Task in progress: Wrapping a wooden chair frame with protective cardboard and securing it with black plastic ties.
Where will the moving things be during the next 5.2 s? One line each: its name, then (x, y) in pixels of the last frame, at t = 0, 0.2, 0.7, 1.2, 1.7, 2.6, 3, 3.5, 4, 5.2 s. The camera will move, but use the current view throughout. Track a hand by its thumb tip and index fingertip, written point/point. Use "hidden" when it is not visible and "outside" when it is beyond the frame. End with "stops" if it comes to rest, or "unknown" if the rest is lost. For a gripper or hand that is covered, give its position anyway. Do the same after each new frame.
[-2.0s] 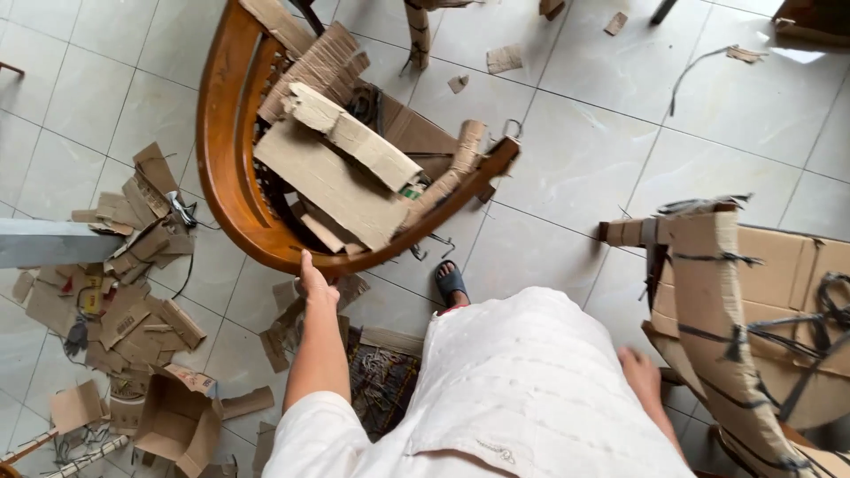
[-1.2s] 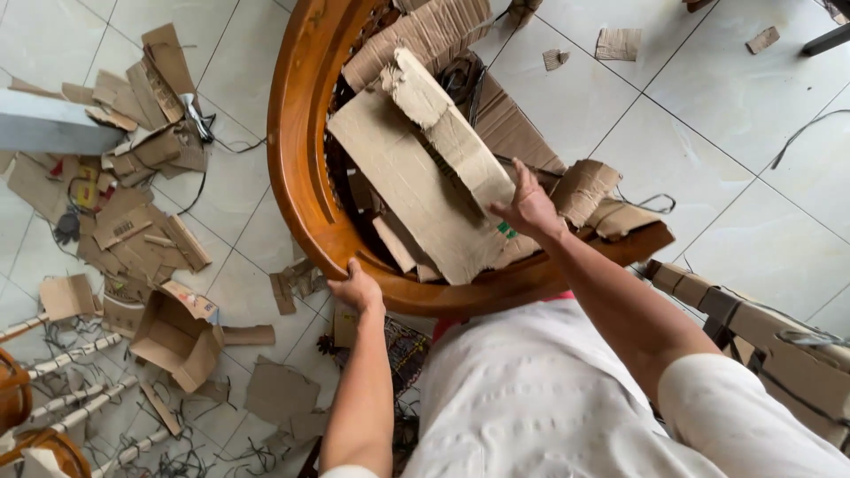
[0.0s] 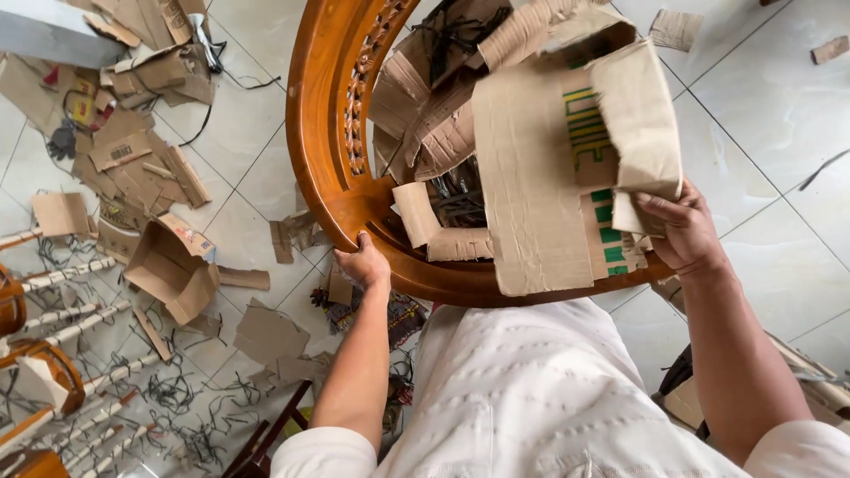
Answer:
folded cardboard with green print: (571, 166) (626, 161) (704, 202) (631, 238) (366, 228) (709, 255) hidden hidden hidden hidden
creased brown cardboard sheet: (445, 113) (445, 113) (445, 113) (445, 113) (445, 113) (445, 113) (445, 113) (445, 113) (496, 91) (755, 308)
left hand: (360, 233)/(335, 249) (360, 232)/(345, 240) (360, 233)/(347, 240) (356, 242)/(349, 246) (323, 253)/(310, 225) (371, 231)/(370, 212) (393, 234)/(393, 224) (374, 224)/(373, 208) (376, 221)/(377, 209) (407, 226)/(385, 194)
right hand: (635, 201)/(641, 177) (677, 206)/(683, 177) (749, 263)/(775, 229) (679, 297)/(717, 259) (447, 257)/(458, 217) (803, 341)/(804, 308) unknown

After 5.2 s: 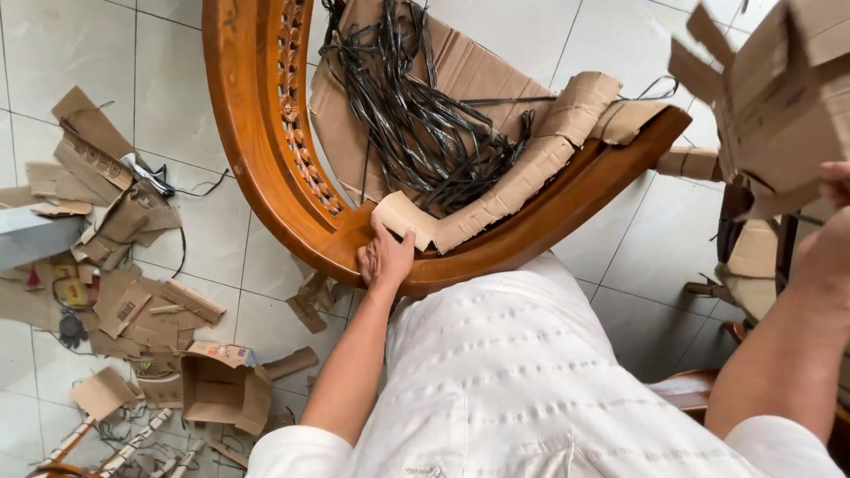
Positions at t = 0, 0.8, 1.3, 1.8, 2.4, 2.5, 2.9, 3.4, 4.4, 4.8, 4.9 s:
creased brown cardboard sheet: (777, 113) (775, 146) hidden hidden (582, 91) stops
long curved cardboard strip: (511, 190) (513, 180) (528, 206) (534, 229) (534, 212) (537, 211) (528, 212) (541, 208) (544, 207) (535, 208) (532, 206)
left hand: (409, 229)/(374, 213) (457, 230)/(459, 215) (459, 246)/(471, 229) (486, 300)/(499, 275) (550, 268)/(541, 224) (558, 263)/(543, 220) (548, 255)/(535, 217) (558, 258)/(537, 221) (584, 236)/(563, 194) (616, 217)/(580, 175) (624, 216)/(596, 164)
right hand: (845, 187)/(818, 177) (802, 239)/(813, 227) (607, 142)/(608, 137) (624, 189)/(644, 180) (609, 190)/(640, 176) (613, 188)/(646, 168) (673, 128)/(734, 72) (679, 130)/(686, 103) (642, 119)/(642, 105) (640, 127)/(634, 122) (639, 128)/(632, 121)

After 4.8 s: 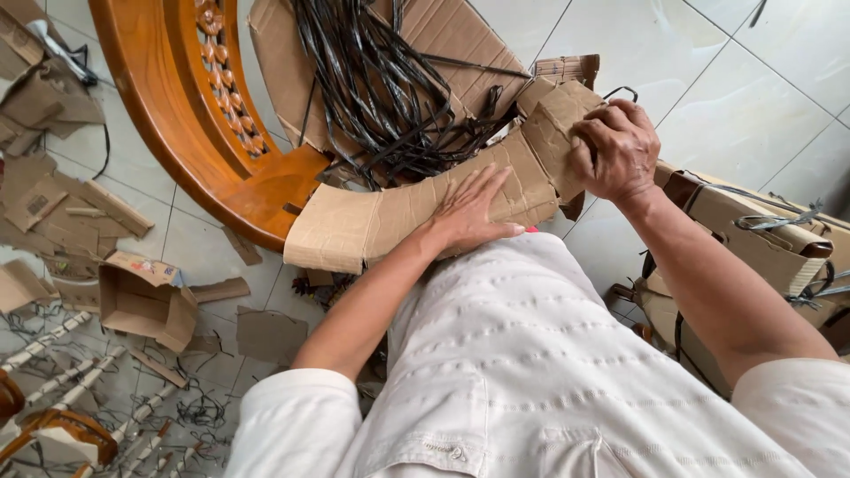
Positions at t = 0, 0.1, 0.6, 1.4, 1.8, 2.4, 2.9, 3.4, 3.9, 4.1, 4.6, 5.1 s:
long curved cardboard strip: (458, 197) (456, 193) (456, 190) (452, 180) (454, 183) (461, 194) (463, 194) (452, 192) (465, 203) (467, 203) (464, 191) (461, 187)
black plastic tie: hidden hidden hidden (402, 129) (389, 121) (483, 182) (498, 195) (501, 199) (498, 215) (524, 217) (538, 232) (520, 196)
left hand: (527, 229)/(509, 173) (537, 228)/(528, 164) (495, 226)/(487, 192) (483, 208)/(480, 186) (484, 215)/(480, 190) (468, 179)/(470, 183) (498, 195)/(499, 177) (498, 194)/(505, 186) (488, 176)/(502, 177) (502, 186)/(507, 181) (529, 213)/(527, 179) (528, 224)/(533, 179)
right hand: (577, 137)/(573, 130) (576, 138)/(572, 128) (575, 133)/(571, 126) (421, 119)/(419, 118) (420, 102)/(409, 106) (570, 217)/(547, 232) (535, 256)/(529, 256) (485, 151)/(489, 120) (521, 252)/(513, 248) (544, 277)/(540, 273) (573, 265)/(573, 265) (513, 157)/(550, 170)

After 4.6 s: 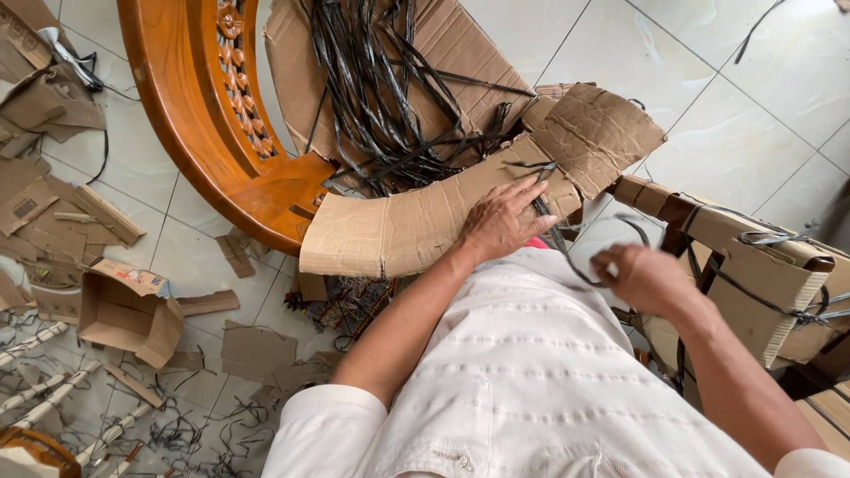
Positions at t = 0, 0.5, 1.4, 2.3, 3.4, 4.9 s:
long curved cardboard strip: (485, 197) (483, 192) (487, 197) (489, 204) (488, 213) (495, 183)
black plastic tie: (558, 239) (541, 202) (625, 195) hidden (578, 241) (504, 291)
left hand: (551, 218)/(547, 186) (548, 230)/(553, 186) (501, 249)/(531, 190) (482, 223)/(479, 209) (453, 191)/(432, 190) (428, 202)/(420, 200)
right hand: (594, 273)/(592, 274) (536, 161)/(572, 177) (675, 133)/(682, 112) (589, 180)/(585, 195) (621, 207)/(620, 213) (476, 282)/(479, 270)

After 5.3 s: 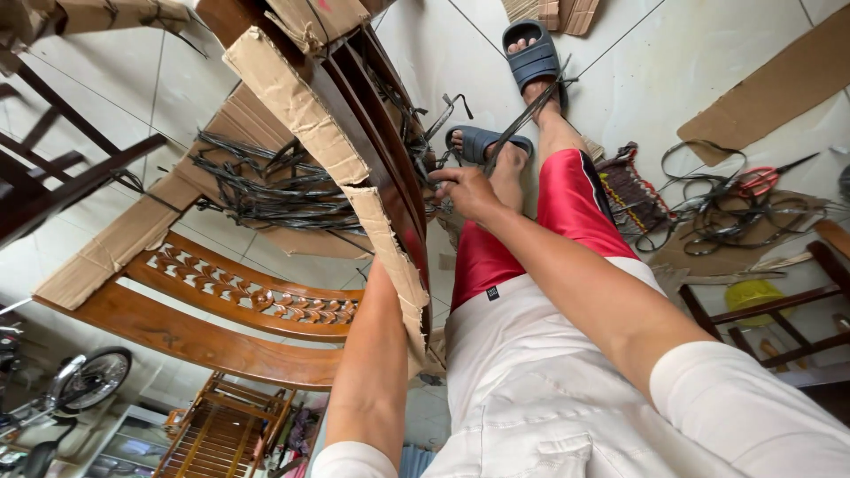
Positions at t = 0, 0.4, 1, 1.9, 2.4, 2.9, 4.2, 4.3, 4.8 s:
long curved cardboard strip: (348, 173) (350, 175) (394, 200) (343, 252) (316, 297) (299, 321) (289, 357) stops
black plastic tie: (515, 126) (495, 131) (480, 197) (449, 328) (397, 303) (364, 338) (333, 290) (329, 293) (332, 300)
left hand: (390, 201)/(395, 193) (391, 187)/(394, 179) (381, 187)/(383, 184) (344, 244)/(347, 237) (360, 282)/(373, 276) (385, 304)/(393, 312) (353, 277)/(388, 273) (346, 282)/(381, 276) (342, 286)/(371, 283)
right hand: (446, 184)/(431, 173) (423, 189)/(401, 184) (433, 216)/(423, 215) (366, 274)/(395, 257) (410, 304)/(402, 290) (278, 357)/(269, 351) (363, 302)/(364, 300) (369, 304)/(372, 303) (378, 312)/(363, 315)

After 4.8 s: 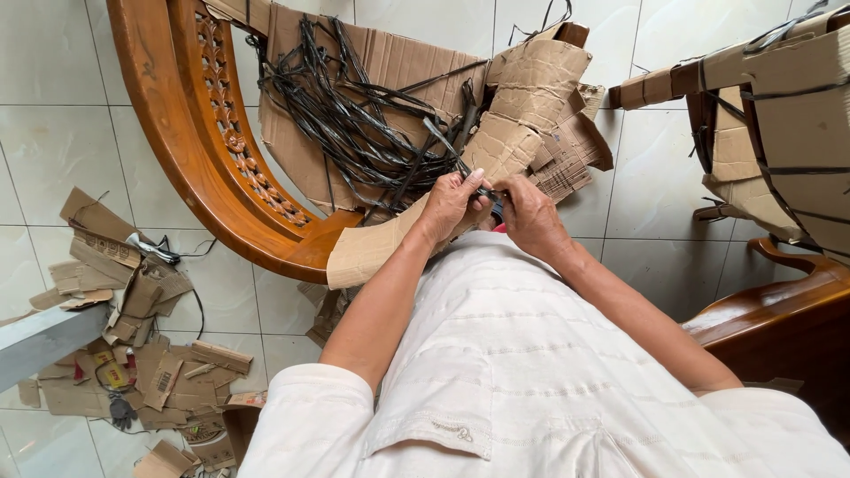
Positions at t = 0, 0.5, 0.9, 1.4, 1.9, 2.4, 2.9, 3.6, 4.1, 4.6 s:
black plastic tie: (467, 173) (463, 170) (485, 169) (485, 182) (487, 192) (481, 188) (481, 196) (480, 189) stops
left hand: (482, 171)/(490, 186) (478, 169)/(487, 184) (483, 193)/(475, 178) (483, 208)/(473, 177) (478, 204)/(483, 195) (486, 212)/(491, 195) (489, 220)/(484, 221) (445, 182)/(440, 197) (445, 184)/(445, 203) (453, 182)/(450, 199)
right hand: (503, 196)/(499, 190) (483, 197)/(492, 194) (490, 190)/(496, 190) (501, 204)/(491, 195) (497, 209)/(495, 217) (496, 207)/(497, 213) (498, 206)/(496, 211) (519, 195)/(525, 205) (525, 198)/(525, 212) (501, 188)/(502, 203)

